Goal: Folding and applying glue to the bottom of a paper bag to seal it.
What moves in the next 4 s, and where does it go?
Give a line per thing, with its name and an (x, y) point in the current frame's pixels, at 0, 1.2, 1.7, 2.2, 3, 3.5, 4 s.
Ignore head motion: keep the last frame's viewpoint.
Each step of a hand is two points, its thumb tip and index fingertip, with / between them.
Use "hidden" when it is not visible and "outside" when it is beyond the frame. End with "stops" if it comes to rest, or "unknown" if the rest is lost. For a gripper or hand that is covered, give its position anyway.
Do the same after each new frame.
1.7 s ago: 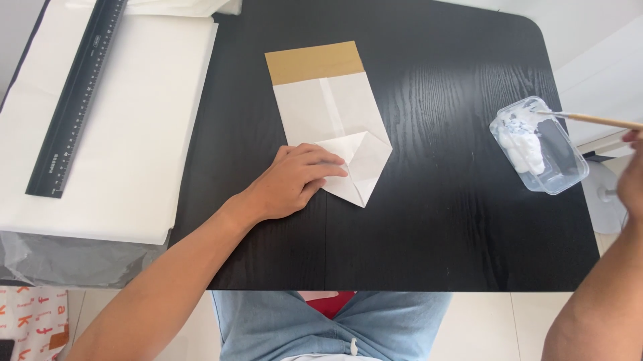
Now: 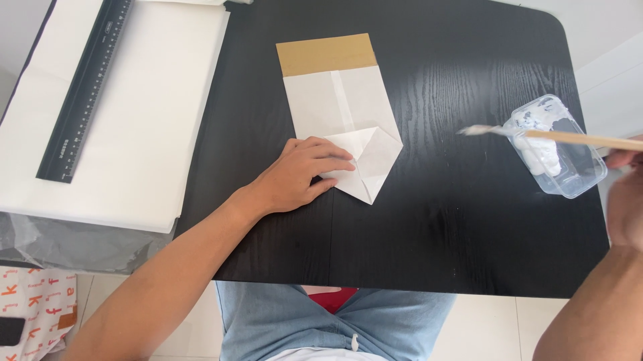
wooden-handled glue brush: (573, 138) (481, 168) (490, 170) (495, 178) (505, 183) (508, 192) (512, 197)
right hand: outside/(608, 157) (426, 171)/(423, 178) (425, 171)/(426, 178) (420, 176)/(421, 181) (439, 180)/(447, 190) (444, 186)/(448, 196) (447, 193)/(453, 195)

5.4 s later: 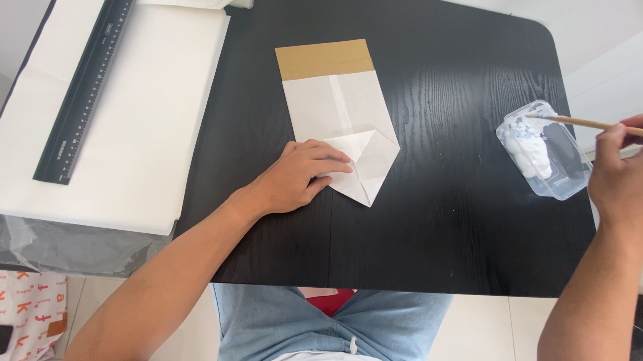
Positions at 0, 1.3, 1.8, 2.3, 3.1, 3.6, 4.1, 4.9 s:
wooden-handled glue brush: (593, 124) (590, 126) (598, 124) (565, 128) (503, 179) (479, 176) (485, 174) (500, 182)
right hand: (615, 125)/(619, 127) (607, 127)/(603, 133) (622, 158)/(615, 146) outside/(615, 152) (451, 182)/(452, 184) (419, 178)/(420, 178) (421, 179)/(425, 183) (437, 185)/(443, 189)

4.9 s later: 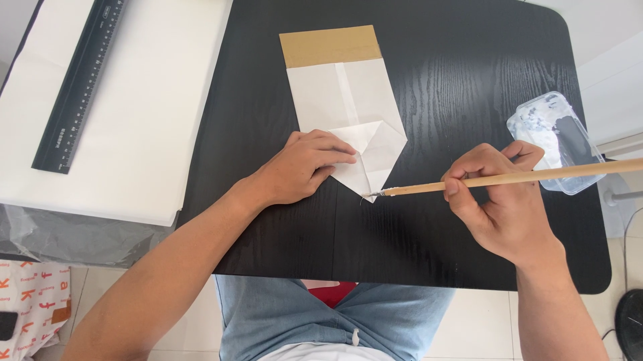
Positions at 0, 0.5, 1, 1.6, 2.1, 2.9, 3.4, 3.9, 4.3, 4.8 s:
wooden-handled glue brush: (512, 178) (530, 185) (528, 188) (532, 199) (527, 206) (523, 198) (518, 194) (510, 191) (490, 192) (531, 192)
right hand: (445, 179)/(452, 184) (472, 181)/(477, 183) (465, 183)/(471, 190) (464, 188)/(472, 194) (458, 196)/(466, 199) (455, 190)/(462, 196) (450, 187)/(458, 190) (440, 185)/(448, 186) (423, 183)/(427, 186) (517, 182)/(523, 182)

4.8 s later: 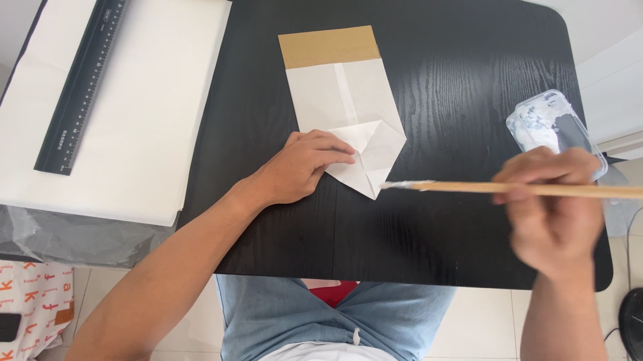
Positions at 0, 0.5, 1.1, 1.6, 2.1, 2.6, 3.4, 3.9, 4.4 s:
wooden-handled glue brush: (527, 190) (578, 172) (609, 162) (610, 173) (609, 170) (609, 157) stops
left hand: (323, 163)/(353, 164) (344, 179)/(358, 166) (343, 184)/(358, 164) (343, 183)/(357, 165) (346, 186)/(356, 162) (352, 186)/(356, 162) (349, 174)/(354, 153) (350, 175)/(354, 151) (348, 168)/(365, 153)

